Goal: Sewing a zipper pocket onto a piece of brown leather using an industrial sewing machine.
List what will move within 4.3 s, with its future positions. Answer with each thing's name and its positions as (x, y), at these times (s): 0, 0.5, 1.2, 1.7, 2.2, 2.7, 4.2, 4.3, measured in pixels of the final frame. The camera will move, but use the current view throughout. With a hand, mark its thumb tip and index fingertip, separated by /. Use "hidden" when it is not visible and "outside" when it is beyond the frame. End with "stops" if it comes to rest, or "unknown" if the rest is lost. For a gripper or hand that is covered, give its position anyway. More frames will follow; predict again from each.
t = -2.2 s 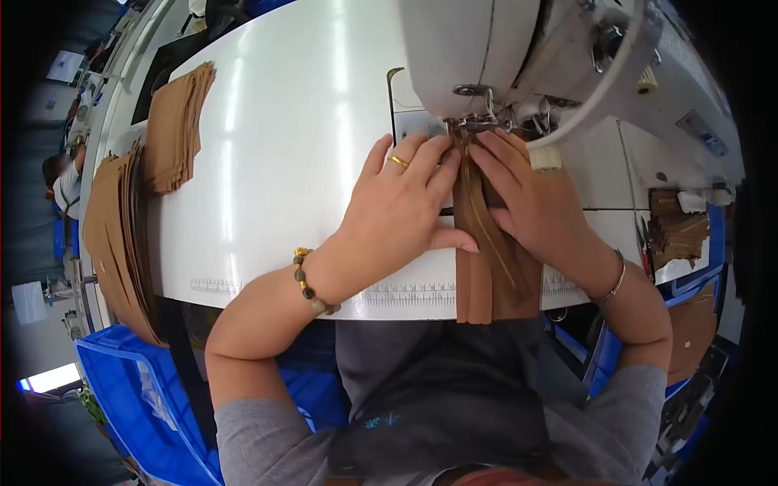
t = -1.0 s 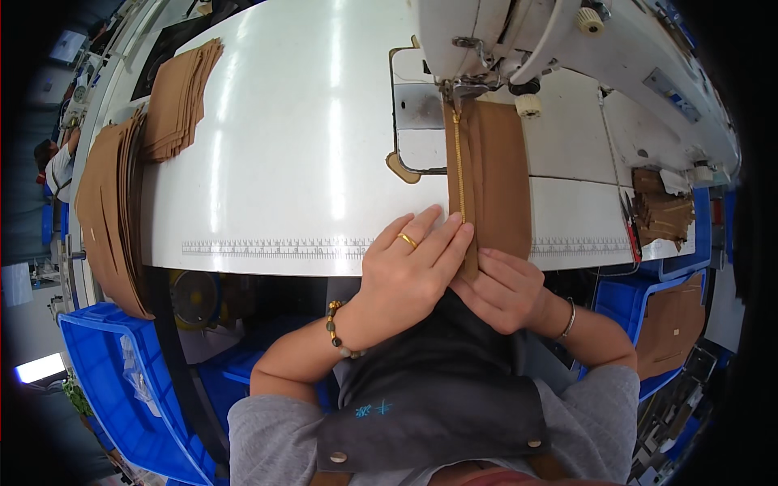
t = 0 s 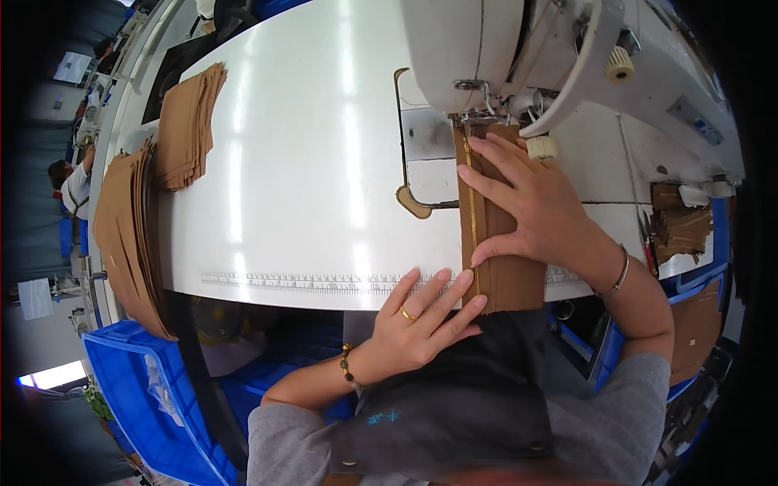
brown pocket lining with gold zipper: (496, 221) (499, 215) (501, 215) (509, 282) (531, 282) (535, 283) (474, 224) (474, 224)
brown leather panel with zipper slot: (119, 241) (113, 244) (106, 241) (424, 259) (434, 282) (433, 273) (425, 230) (426, 230)
left hand: (471, 328)/(482, 294) (143, 232)/(135, 228) (109, 254)/(92, 230) (467, 335)/(490, 248) (461, 220)/(461, 160) (453, 197)/(458, 150) stops
right hand: (474, 256)/(469, 172) (487, 259)/(477, 165) (482, 260)/(476, 165) (477, 242)/(470, 161) (478, 229)/(475, 169) (490, 224)/(480, 175) (494, 215)/(471, 171) (494, 215)/(471, 171)

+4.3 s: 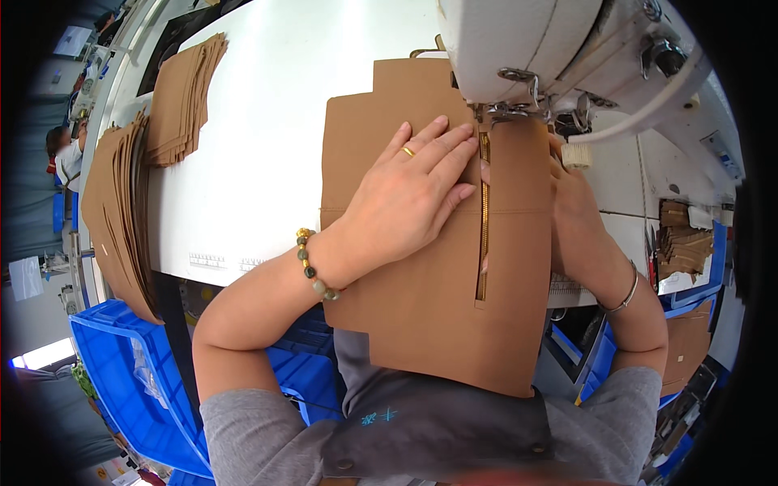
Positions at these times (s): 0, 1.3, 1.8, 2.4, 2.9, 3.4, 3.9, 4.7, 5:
right hand: (504, 213)/(486, 166) (505, 214)/(488, 169) (556, 168)/(560, 146) (491, 214)/(497, 138) (493, 210)/(497, 136) (492, 210)/(500, 143) (511, 176)/(519, 130) (524, 159)/(526, 134) (495, 191)/(497, 151)

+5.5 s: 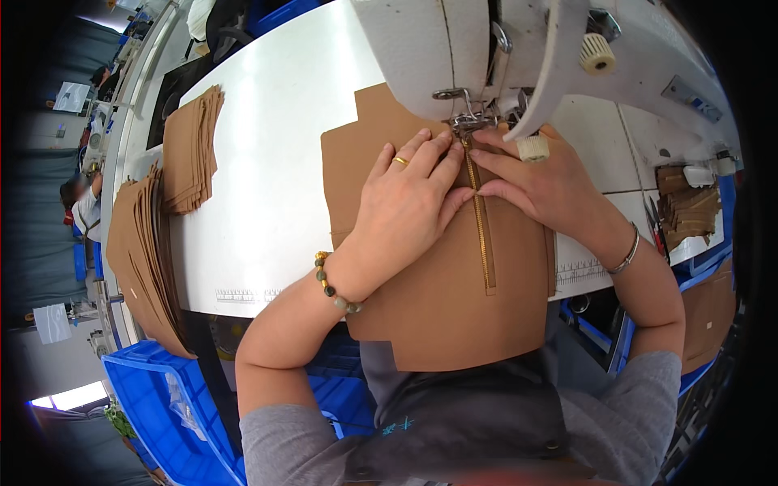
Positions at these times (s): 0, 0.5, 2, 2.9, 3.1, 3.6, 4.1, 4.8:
brown pocket lining with gold zipper: (481, 221) (482, 217) (527, 246) (544, 243) (543, 243) (484, 202) stops
left hand: (462, 193)/(455, 147) (464, 190)/(455, 145) (415, 292)/(431, 270) (421, 320)/(444, 273) (425, 321)/(445, 275) (444, 339)/(478, 293) (445, 334)/(484, 294) (491, 367)/(484, 296)
right hand: (484, 193)/(478, 155) (485, 190)/(480, 154) (485, 311)/(487, 285) (500, 296)/(500, 289) (501, 298)/(501, 290) (505, 312)/(500, 297) (510, 313)/(500, 294) (565, 290)/(565, 280)

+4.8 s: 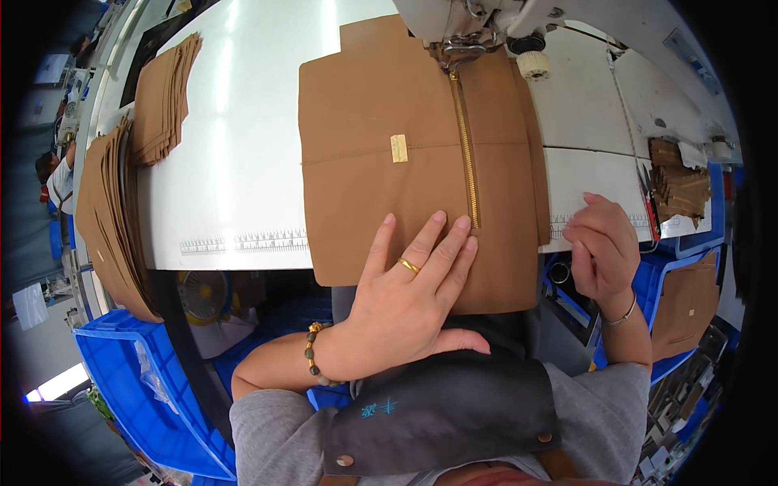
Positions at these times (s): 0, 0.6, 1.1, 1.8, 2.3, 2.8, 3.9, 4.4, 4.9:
brown pocket lining with gold zipper: (469, 152) (466, 154) (464, 154) (463, 149) (464, 141) (462, 141) (457, 110) (456, 108) (456, 90)
brown leather panel with zipper slot: (421, 158) (420, 161) (422, 155) (420, 154) (418, 147) (419, 144) (415, 99) (415, 97) (407, 73)
left hand: (477, 326)/(470, 246) (453, 218)/(455, 143) (452, 215)/(446, 126) (450, 202)/(446, 113) (449, 195)/(446, 107) (452, 233)/(452, 145) (446, 189)/(441, 126) (449, 200)/(452, 132) (447, 155)/(449, 97)
right hand: (557, 245)/(558, 234) (484, 266)/(479, 231) (474, 205)/(473, 135) (472, 200)/(463, 115) (475, 186)/(472, 90) (484, 236)/(476, 150) (478, 198)/(477, 139) (479, 197)/(474, 141) (471, 167)/(467, 110)

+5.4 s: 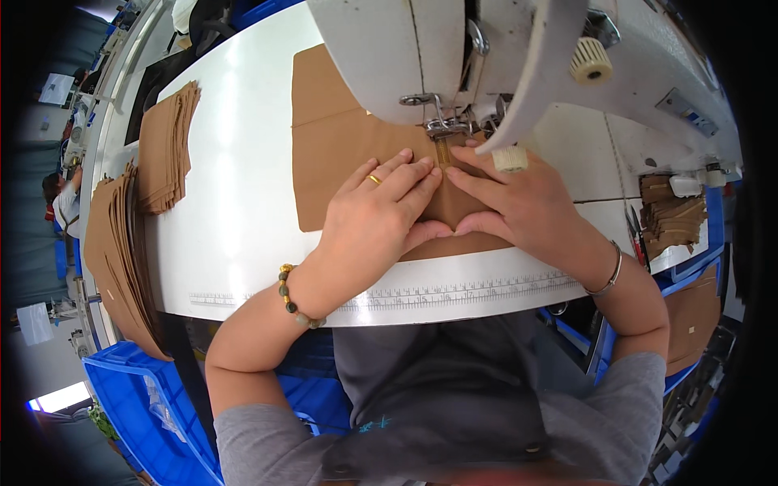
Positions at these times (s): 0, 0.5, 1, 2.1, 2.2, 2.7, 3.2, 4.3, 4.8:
brown pocket lining with gold zipper: (442, 153) (442, 146) hidden hidden hidden hidden (568, 164) (519, 209) (536, 207)
brown leather panel with zipper slot: (395, 134) (394, 127) (387, 122) (383, 122) (383, 121) (378, 117) (470, 151) (516, 164) (512, 156)
left hand: (438, 231)/(435, 173) (440, 212)/(432, 154) (441, 214)/(440, 160) (439, 206)/(434, 148) (438, 205)/(434, 147) (438, 202)/(434, 145) (433, 195)/(425, 152) (427, 203)/(428, 171) (440, 191)/(464, 159)
right hand: (464, 229)/(456, 174) (459, 219)/(451, 158) (484, 182)/(467, 151) (459, 193)/(458, 151) (459, 193)/(458, 151) (460, 192)/(459, 152) (462, 211)/(469, 184) unknown

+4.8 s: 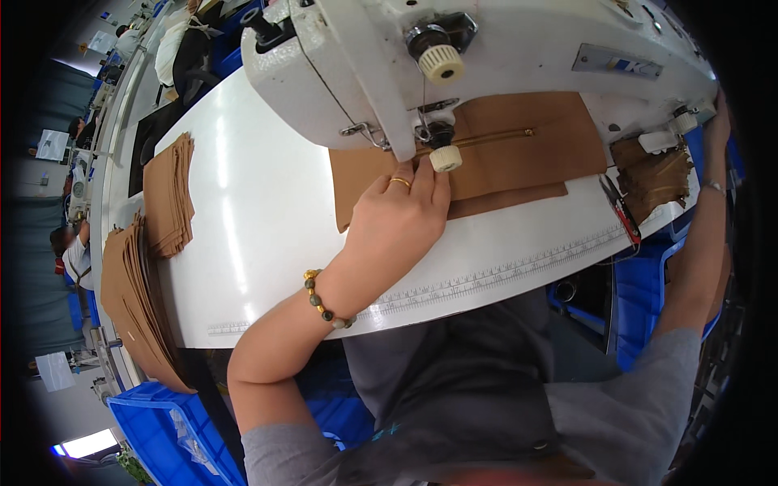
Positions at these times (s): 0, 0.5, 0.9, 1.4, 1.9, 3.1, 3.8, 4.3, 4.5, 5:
brown pocket lining with gold zipper: (508, 198) (523, 192) (525, 152) (463, 157) (440, 163) (458, 150) (453, 149) (453, 148) (457, 147) (510, 130)
brown leather panel with zipper slot: (477, 156) (484, 147) (510, 165) (462, 162) (439, 150) (439, 165) (433, 154) (434, 154) (434, 152) (444, 158)
left hand: (417, 201)/(433, 168) (442, 175)/(453, 142) (456, 201)/(474, 156) (398, 215)/(410, 181) (388, 195)/(404, 180) (395, 195)/(405, 163) (402, 194)/(407, 163) (403, 196)/(406, 168) (399, 193)/(402, 161) (412, 205)/(401, 174)

